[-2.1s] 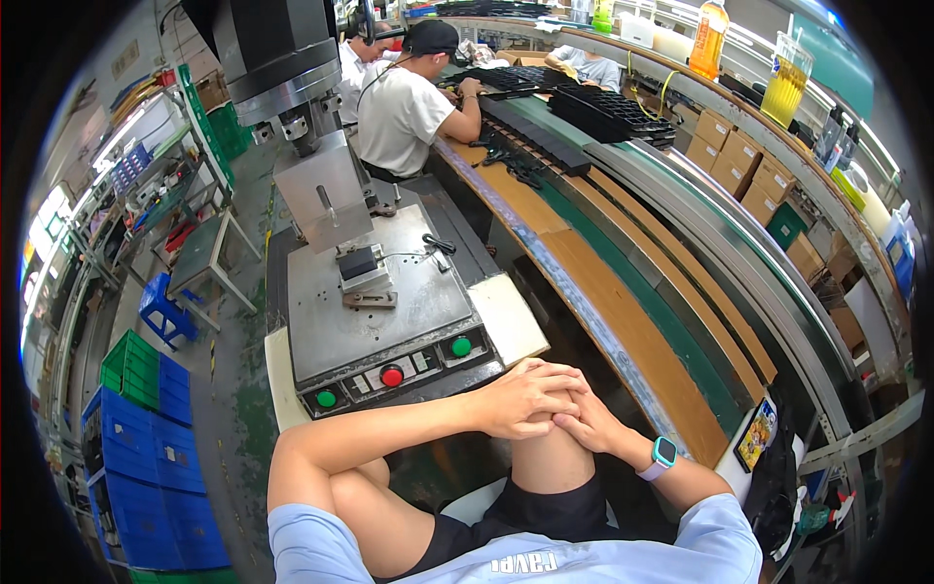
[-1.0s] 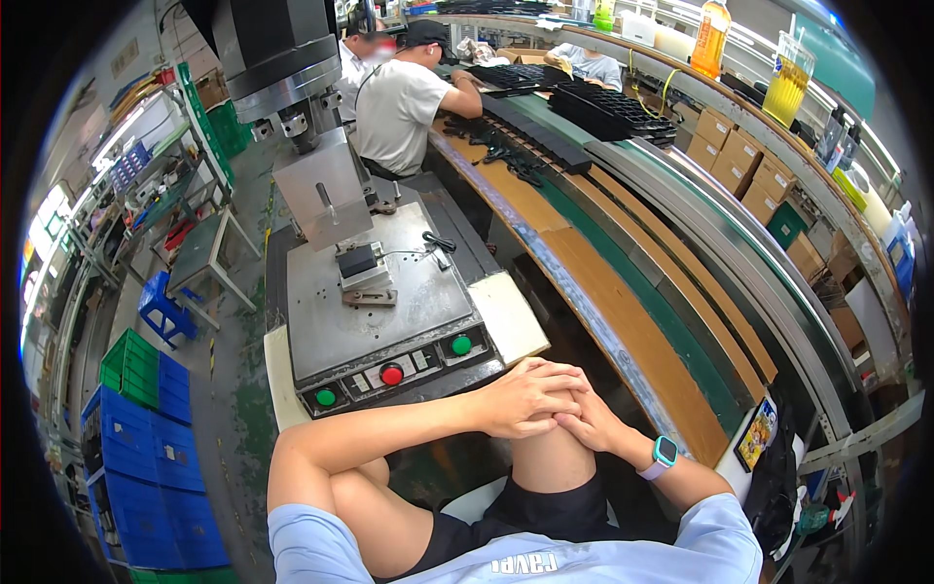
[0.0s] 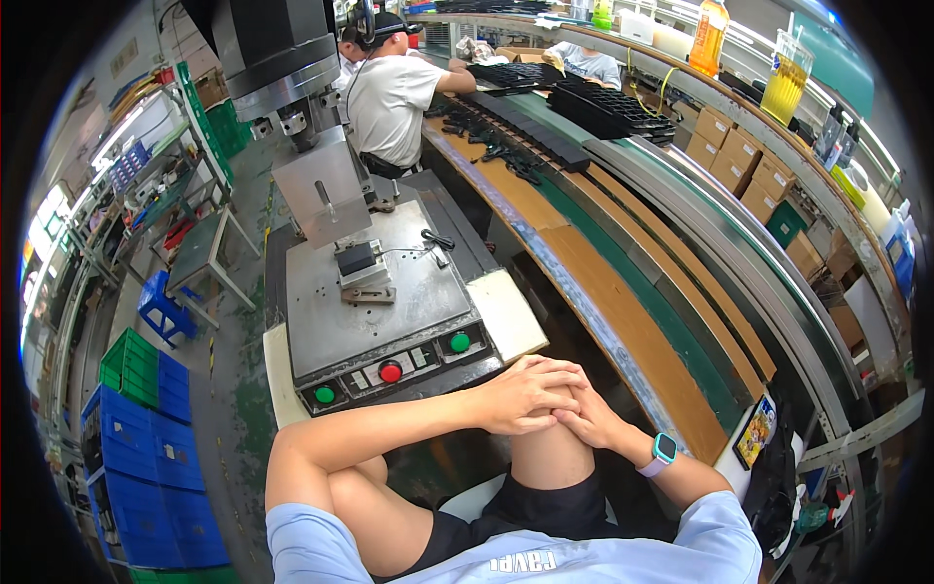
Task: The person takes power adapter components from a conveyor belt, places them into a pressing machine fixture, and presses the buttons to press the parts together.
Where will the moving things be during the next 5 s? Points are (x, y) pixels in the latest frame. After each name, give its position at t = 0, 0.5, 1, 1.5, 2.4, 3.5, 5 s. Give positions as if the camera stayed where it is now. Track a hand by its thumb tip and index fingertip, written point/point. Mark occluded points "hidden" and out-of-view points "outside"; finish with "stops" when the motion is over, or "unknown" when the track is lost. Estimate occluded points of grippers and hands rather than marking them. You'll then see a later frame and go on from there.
left hand: (554, 422)/(576, 409) (543, 452)/(595, 424) (490, 485)/(511, 471) (501, 484)/(517, 475) (491, 462)/(505, 446) (298, 467)/(289, 447) (393, 422)/(397, 383)
right hand: (553, 415)/(546, 375) (583, 437)/(580, 364) (638, 433)/(632, 367) (635, 429)/(631, 368) (632, 354)/(622, 306) (505, 144)/(512, 121) (765, 178)/(789, 131)

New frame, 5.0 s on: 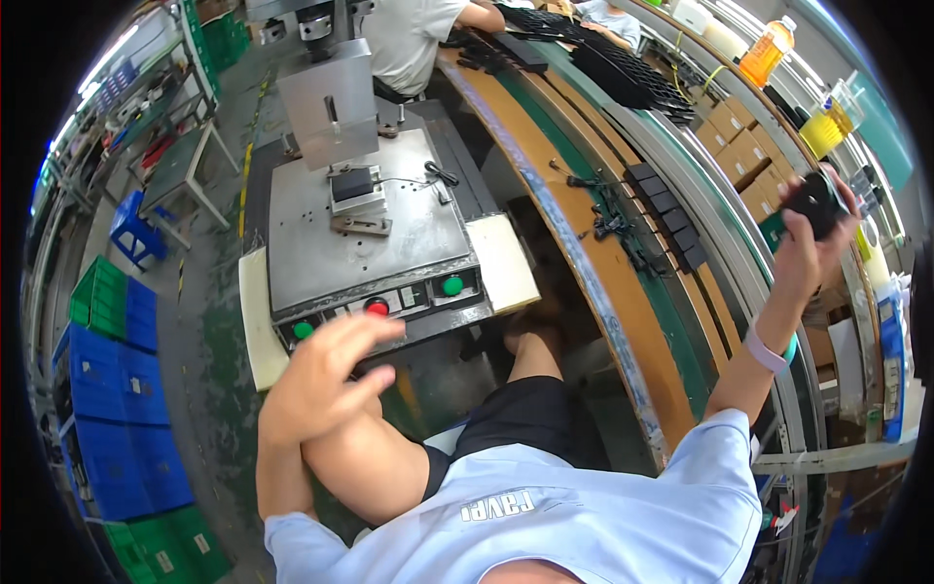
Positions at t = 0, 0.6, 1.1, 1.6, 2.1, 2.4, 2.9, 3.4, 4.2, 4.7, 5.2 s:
black power adapter: (352, 184) (352, 184) (349, 188) (226, 279) (301, 356) (326, 268) (738, 215) hidden hidden hidden hidden
black power adapter: (814, 204) (382, 280) (476, 196) (383, 173) (350, 191) (350, 191) (350, 191) (350, 191) (326, 194) (284, 344) (360, 238)
black power adapter: (693, 257) (693, 257) (693, 257) (693, 257) (693, 257) (693, 257) (693, 257) (688, 255) (462, 150) (346, 192) (353, 191)
left hand: (386, 377)/(393, 333) (391, 326)/(366, 254) (337, 195)/(309, 173) (207, 293)/(218, 250) (312, 356)/(298, 331) (344, 272)/(330, 220) (351, 424)/(365, 387) (362, 375)/(376, 343) (321, 207)/(313, 163) (302, 345)/(273, 318) (364, 233)/(340, 176)
right hand: (792, 206)/(826, 175) (394, 306)/(389, 251) (484, 192)/(468, 188) (381, 188)/(375, 156) (452, 295)/(407, 230) (349, 320)/(332, 247) (731, 224)/(748, 215) (667, 270)/(695, 253) (461, 173)/(462, 131) (373, 219)/(348, 183) (353, 291)/(338, 242)

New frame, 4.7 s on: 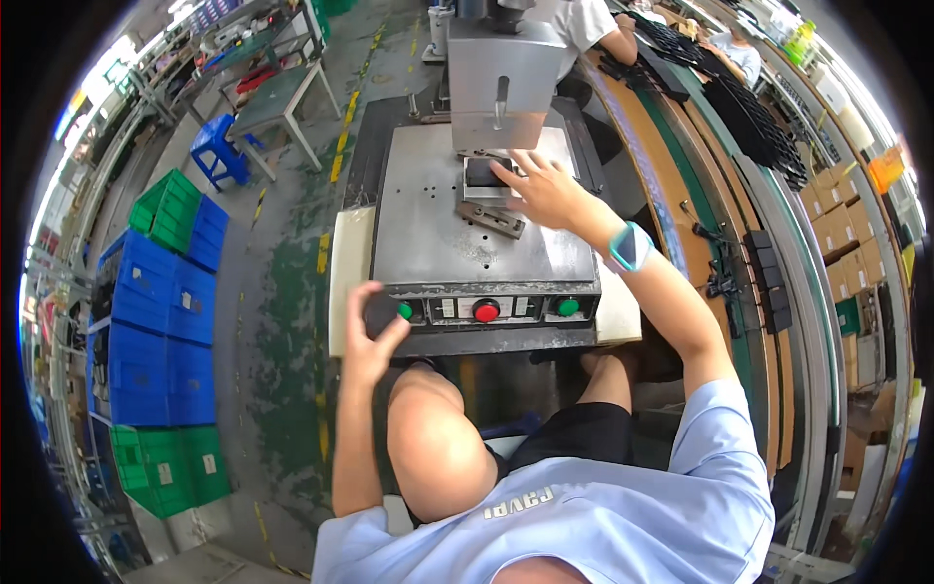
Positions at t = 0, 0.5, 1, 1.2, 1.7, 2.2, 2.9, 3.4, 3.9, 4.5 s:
black power adapter: (381, 314) (521, 244) (838, 344) hidden hidden hidden hidden hidden hidden hidden
black power adapter: (486, 172) (503, 178) (529, 186) (529, 186) (529, 186) (452, 177) (407, 325) (697, 218) hidden hidden
black power adapter: (779, 318) (779, 318) (779, 318) (779, 318) (850, 338) (648, 187) (498, 178) stops
black power adapter: (775, 298) (775, 298) (775, 298) (775, 298) (775, 298) (775, 298) (775, 298) (775, 298) (775, 298) (789, 389)
left hand: (403, 321)/(376, 284) (534, 245)/(514, 169) (466, 392)/(483, 359) (452, 388)/(466, 366) (427, 254)/(430, 243) (441, 185)/(436, 137) (424, 329)/(411, 301) (536, 328)/(542, 248) (458, 403)/(481, 375) (500, 378)/(521, 351)
right hand: (509, 209)/(492, 164) (504, 305)/(491, 239) (830, 348)/(841, 348) (813, 334)/(826, 340) (835, 333)/(861, 318) (645, 201)/(652, 165) (574, 313)/(553, 233) (665, 228)/(673, 206) (792, 314)/(814, 309) (764, 379)/(791, 381)

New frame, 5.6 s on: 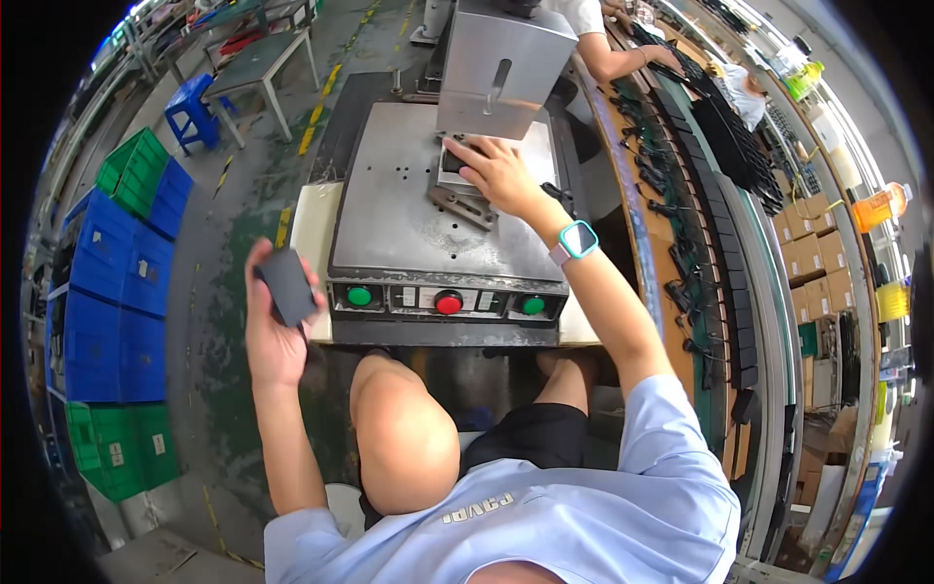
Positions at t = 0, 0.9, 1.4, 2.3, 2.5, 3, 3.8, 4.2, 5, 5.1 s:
black power adapter: (287, 286) (712, 219) hidden hidden hidden hidden hidden hidden hidden hidden
black power adapter: (744, 406) (744, 406) (744, 406) (612, 301) (570, 294) (556, 295) (549, 319) (545, 304) (630, 235) (642, 209)
left hand: (256, 284)/(269, 242) (482, 368)/(494, 294) (433, 407)/(457, 366) (612, 360)/(667, 279) (572, 370)/(591, 274) (551, 340)/(538, 245) (548, 373)/(568, 284) (545, 353)/(542, 273) (448, 184)/(423, 154) (460, 176)/(441, 124)
right hand: (461, 176)/(450, 140) (699, 248)/(716, 231) (767, 406)/(790, 404) (623, 332)/(637, 268) (577, 334)/(606, 261) (547, 348)/(590, 289) (537, 351)/(570, 299) (545, 326)/(574, 278) (626, 245)/(621, 227) (642, 214)/(632, 203)

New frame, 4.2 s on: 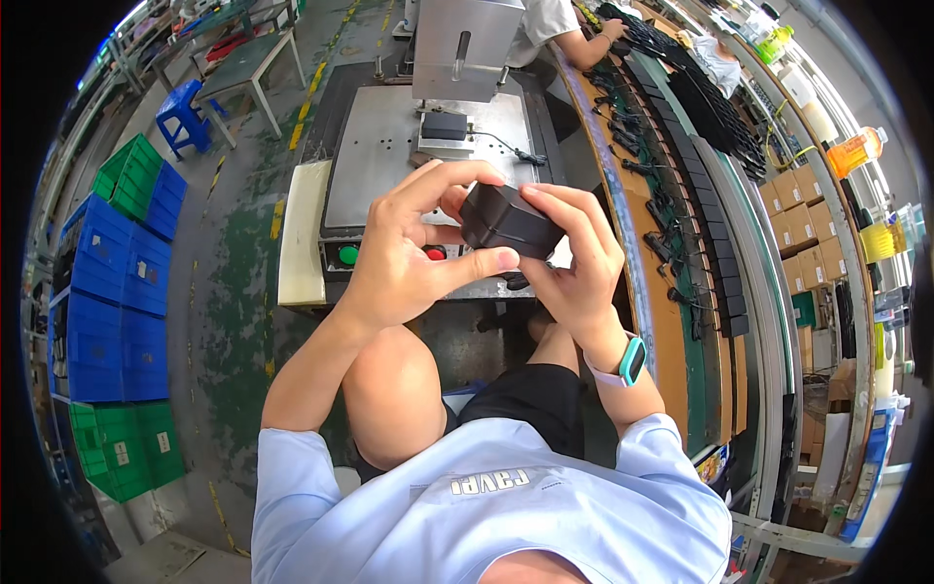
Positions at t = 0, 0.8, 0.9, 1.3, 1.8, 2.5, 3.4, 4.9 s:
black power adapter: (444, 126) (444, 126) (442, 127) (303, 173) (345, 278) (677, 170) hidden hidden
black power adapter: (511, 222) (603, 182) (611, 157) (485, 125) (439, 133) (439, 133) (439, 133) (346, 282)
black power adapter: (734, 326) (734, 326) (734, 326) (734, 326) (734, 326) (734, 326) (758, 341) (443, 132)
left hand: (511, 259)/(501, 186) (431, 151)/(408, 127) (443, 144)/(423, 100) (270, 194)/(300, 144) (359, 285)/(345, 255) (488, 237)/(484, 173) (383, 270)/(397, 247) (358, 287)/(348, 257)
right hand: (516, 247)/(531, 190) (598, 190)/(592, 175) (610, 160)/(601, 152) (479, 138)/(484, 106) (506, 271)/(480, 187) (636, 176)/(653, 143) (741, 341)/(766, 339) (480, 191)/(467, 132)

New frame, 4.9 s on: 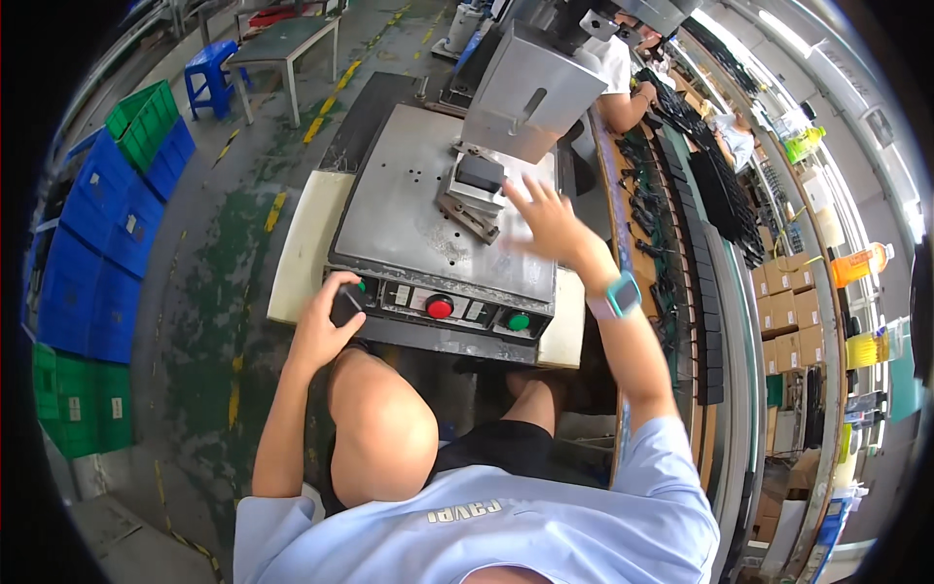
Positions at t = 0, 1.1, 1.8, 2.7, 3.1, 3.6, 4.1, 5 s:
black power adapter: (479, 172) (479, 172) (479, 168) (538, 281) (536, 296) (529, 303) (497, 265) (317, 303)
black power adapter: (711, 394) (711, 394) (808, 377) (594, 315) (594, 332) (586, 333) (585, 311) (498, 168)
left hand: (357, 313)/(355, 281) (412, 389)/(441, 353) (467, 174)/(460, 132) (575, 347)/(575, 211) (575, 361)/(564, 248) (567, 366)/(570, 265) (550, 318)/(533, 219) (336, 300)/(326, 270)
right hand: (502, 243)/(506, 180) (747, 431)/(755, 442) (785, 372)/(822, 343) (546, 323)/(607, 279) (545, 338)/(605, 283) (549, 337)/(607, 271) (572, 323)/(613, 289) (489, 186)/(492, 148)

